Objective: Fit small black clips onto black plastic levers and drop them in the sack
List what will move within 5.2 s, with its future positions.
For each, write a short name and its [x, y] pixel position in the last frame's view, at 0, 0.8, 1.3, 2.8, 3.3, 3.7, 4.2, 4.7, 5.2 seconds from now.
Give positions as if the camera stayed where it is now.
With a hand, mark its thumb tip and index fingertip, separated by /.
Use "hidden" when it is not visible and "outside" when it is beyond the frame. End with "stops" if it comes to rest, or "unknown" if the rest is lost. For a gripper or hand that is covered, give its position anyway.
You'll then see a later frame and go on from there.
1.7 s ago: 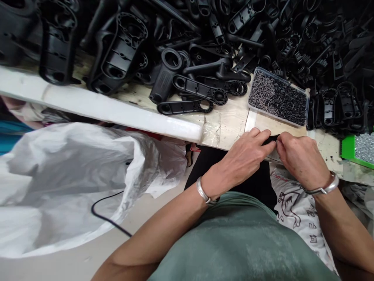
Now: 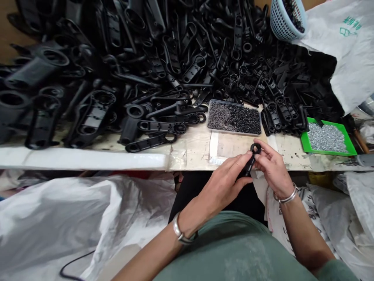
black plastic lever: [162, 126] [162, 126] [162, 120] [223, 153] stops
left hand: [250, 175]/[253, 155] [166, 143]/[169, 138] [166, 124]/[172, 114] [212, 118]/[220, 126] [212, 122]/[223, 122] [215, 126]/[221, 124] [209, 127]/[217, 123] [201, 130]/[210, 132] [212, 130]/[218, 126]

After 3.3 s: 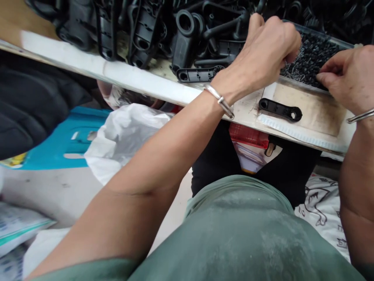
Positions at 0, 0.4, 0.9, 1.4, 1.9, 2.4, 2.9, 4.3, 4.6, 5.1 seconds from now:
small black clip: hidden hidden hidden hidden hidden hidden hidden [316, 82] [315, 83] [306, 94]
left hand: [277, 63]/[290, 67] [283, 68]/[290, 68] [275, 68]/[284, 65] [266, 67]/[275, 74] [276, 74]/[287, 68] [275, 76]/[289, 59] [298, 59]/[306, 58] [314, 84]/[309, 64] [310, 87]/[311, 64] [303, 94]/[311, 73]

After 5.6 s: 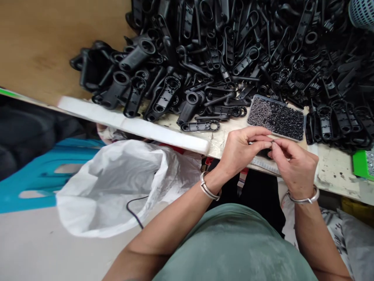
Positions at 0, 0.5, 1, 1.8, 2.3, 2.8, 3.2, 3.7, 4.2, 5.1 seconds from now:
black plastic lever: [264, 153] [260, 151] [263, 154] [263, 155] [264, 155] [264, 155] [264, 155] [265, 153] [269, 158] [276, 163]
small black clip: [272, 142] [284, 149] [278, 155] [271, 154] hidden hidden hidden hidden hidden hidden
left hand: [272, 144]/[271, 134] [255, 153]/[263, 143] [258, 156]/[263, 149] [257, 158]/[266, 150] [259, 158]/[265, 151] [260, 157]/[266, 153] [257, 156]/[266, 154] [263, 158]/[265, 152] [269, 163]/[269, 156] [271, 166]/[276, 160]
right hand: [274, 144]/[270, 144] [286, 151]/[283, 151] [280, 158]/[277, 161] [274, 158]/[272, 160] [272, 158]/[271, 162] [274, 160]/[272, 166] [273, 156]/[272, 162] [276, 158]/[288, 142] [274, 157]/[281, 147] [284, 162]/[282, 154]

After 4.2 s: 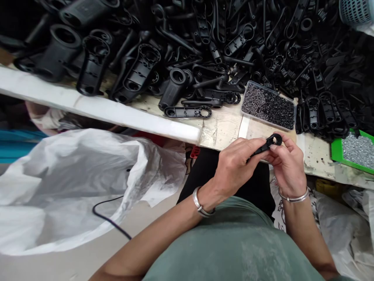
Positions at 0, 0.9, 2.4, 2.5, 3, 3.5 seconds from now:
black plastic lever: [266, 146] [274, 150] [321, 154] stops
left hand: [265, 151]/[267, 143] [268, 153]/[272, 148] [245, 141]/[255, 139] [245, 140]/[255, 138] [311, 137]/[342, 134] [311, 128]/[336, 130]
right hand: [270, 145]/[275, 135] [280, 149]/[277, 142] [325, 146]/[325, 151] [328, 149]/[328, 153] [334, 147]/[339, 141] [327, 140]/[329, 134]

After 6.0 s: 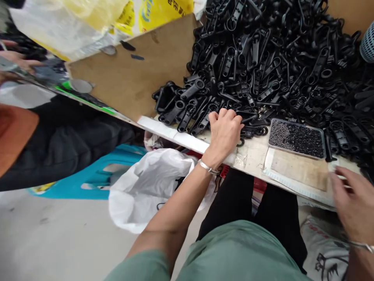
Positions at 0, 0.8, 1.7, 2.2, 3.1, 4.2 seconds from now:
black plastic lever: hidden [254, 131] [281, 152] [291, 160] [293, 166] [288, 165]
left hand: [242, 123]/[240, 125] [244, 128]/[248, 123] [253, 150]/[261, 142] [289, 169]/[290, 161] [291, 172]/[293, 167] [288, 166]/[288, 161]

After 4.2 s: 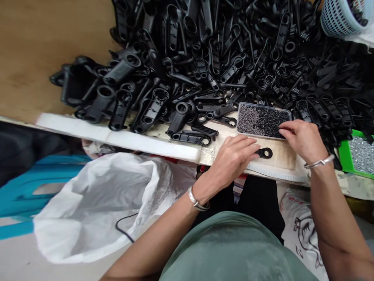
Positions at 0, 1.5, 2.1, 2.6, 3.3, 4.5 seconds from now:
small black clip: hidden [272, 135] [274, 142] [272, 147] [268, 154] [268, 151]
left hand: [257, 153]/[258, 148] [267, 132]/[260, 122] [273, 146]/[265, 134] [275, 149]/[267, 140] [274, 152]/[267, 145] [276, 152]/[265, 146]
right hand: [281, 131]/[277, 130] [273, 135]/[274, 130] [279, 146]/[276, 141] [272, 150]/[276, 143] [269, 152]/[274, 149] [271, 157]/[267, 155]

